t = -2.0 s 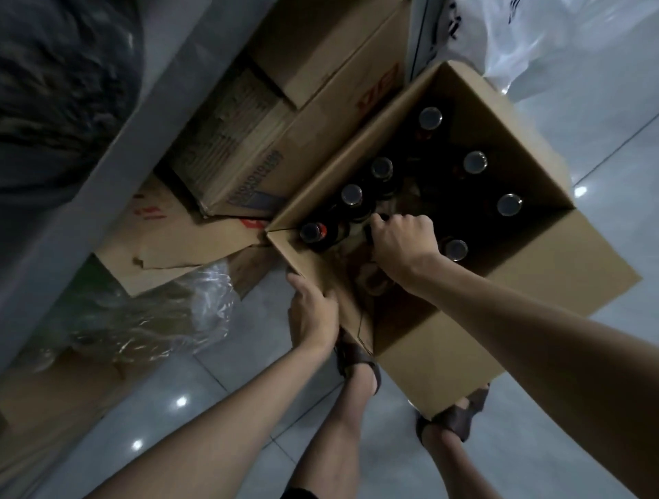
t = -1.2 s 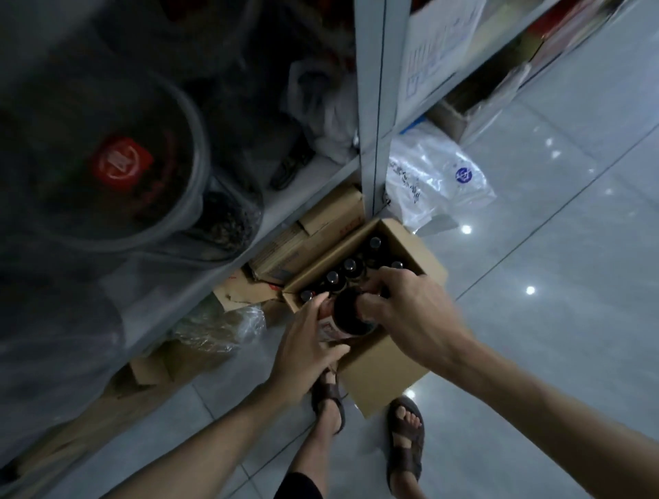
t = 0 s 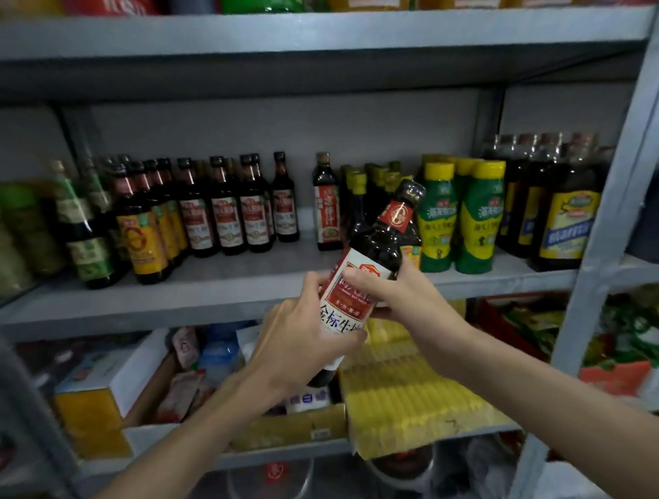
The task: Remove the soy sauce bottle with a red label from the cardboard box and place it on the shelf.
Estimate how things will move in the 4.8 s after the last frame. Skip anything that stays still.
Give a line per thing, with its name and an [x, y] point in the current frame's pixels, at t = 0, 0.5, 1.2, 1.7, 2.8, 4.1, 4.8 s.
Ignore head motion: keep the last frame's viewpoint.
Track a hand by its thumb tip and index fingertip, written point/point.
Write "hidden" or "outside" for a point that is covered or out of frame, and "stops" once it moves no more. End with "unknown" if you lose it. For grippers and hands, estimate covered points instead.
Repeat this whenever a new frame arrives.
red-label soy sauce bottle: [360, 280] [193, 212] [262, 201] [267, 202] [270, 200] [217, 175] [217, 175]
left hand: [367, 329]/[340, 288] [243, 266]/[219, 232] [249, 277]/[248, 255] [251, 284]/[254, 262] [250, 283]/[253, 263] [281, 273]/[282, 261] [484, 494]/outside
right hand: [343, 272]/[356, 258] [214, 234]/[229, 228] [266, 216]/[280, 197] [271, 222]/[286, 204] [276, 233]/[290, 213] [309, 268]/[306, 263] outside

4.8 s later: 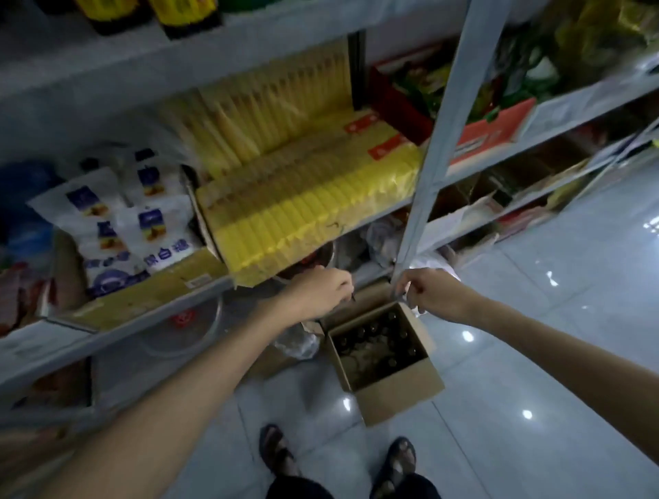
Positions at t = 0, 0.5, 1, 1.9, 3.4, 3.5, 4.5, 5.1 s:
red-label soy sauce bottle: [389, 363] [389, 363] [386, 358] [391, 316] outside outside outside outside
left hand: [351, 285]/[344, 305] [354, 358]/[353, 357] [339, 368]/[331, 363] [384, 339]/[376, 313] unknown
right hand: [419, 294]/[403, 300] [408, 354]/[406, 359] [389, 358]/[389, 356] [410, 296]/[414, 305] unknown

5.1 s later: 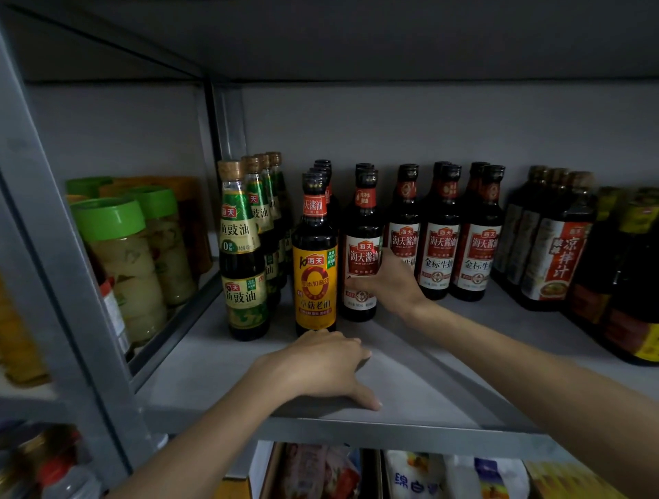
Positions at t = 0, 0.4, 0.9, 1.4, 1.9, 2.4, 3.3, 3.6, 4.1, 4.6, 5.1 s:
left hand: [380, 407]/[362, 361] [381, 407]/[364, 358] [386, 406]/[371, 352] [469, 403]/[448, 358] outside outside outside outside outside outside unknown
right hand: [345, 283]/[358, 257] [346, 281]/[363, 254] [344, 288]/[362, 259] [486, 401]/[473, 380] outside outside outside outside outside outside unknown

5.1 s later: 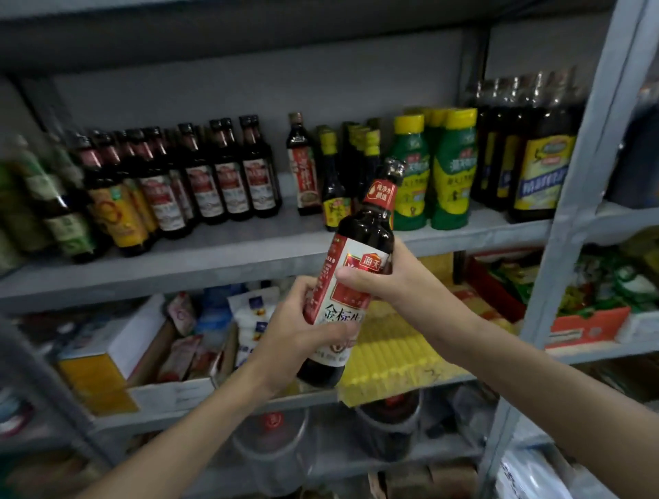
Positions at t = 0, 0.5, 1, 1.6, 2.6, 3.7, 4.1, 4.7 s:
red-label soy sauce bottle: [352, 278] [156, 213] [188, 181] [190, 185] [197, 184] stops
left hand: [357, 334]/[337, 295] [139, 249]/[149, 225] [167, 258]/[177, 239] [181, 263]/[192, 242] [180, 265]/[190, 243] [291, 323]/[307, 308] [418, 441]/[415, 433] outside
right hand: [334, 276]/[348, 247] [125, 220]/[143, 208] [166, 198]/[186, 170] [176, 197]/[185, 172] [187, 208]/[203, 187] [322, 306]/[317, 296] [472, 483]/[463, 476] outside

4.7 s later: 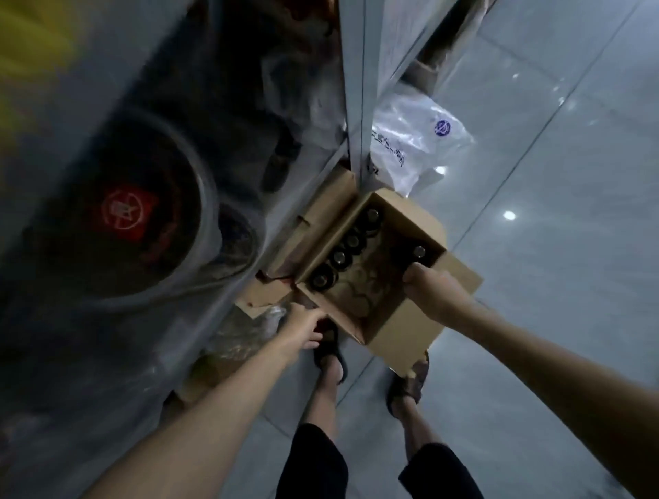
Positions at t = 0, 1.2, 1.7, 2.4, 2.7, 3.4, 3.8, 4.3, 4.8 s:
red-label soy sauce bottle: [354, 243] [387, 259] [493, 121] hidden hidden hidden hidden hidden hidden
left hand: [324, 311]/[315, 313] [349, 306]/[325, 284] [620, 248]/[421, 48] unknown
right hand: [405, 282]/[405, 279] [398, 239]/[403, 248] unknown

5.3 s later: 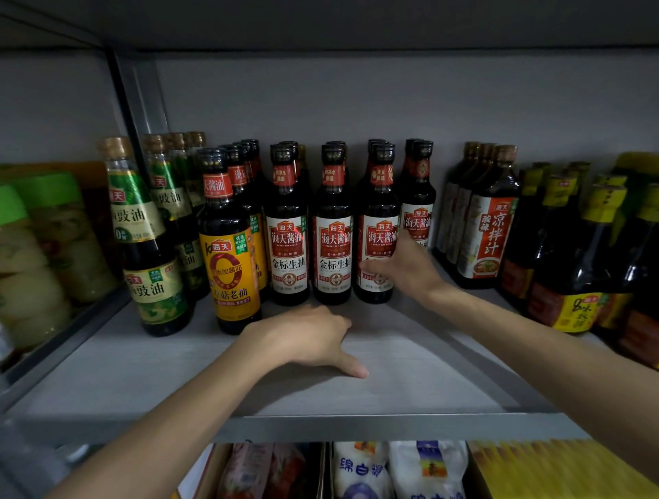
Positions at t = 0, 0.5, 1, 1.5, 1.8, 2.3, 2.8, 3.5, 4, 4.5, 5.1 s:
red-label soy sauce bottle: hidden hidden hidden outside outside outside outside outside outside outside [465, 308]
left hand: [370, 373]/[346, 329] [367, 374]/[346, 329] [491, 386]/[483, 359] outside outside outside outside outside outside outside [494, 382]/[441, 315]
right hand: [361, 268]/[373, 236] [361, 284]/[373, 251] [506, 371]/[494, 361] outside outside outside outside outside outside outside [469, 304]/[436, 303]

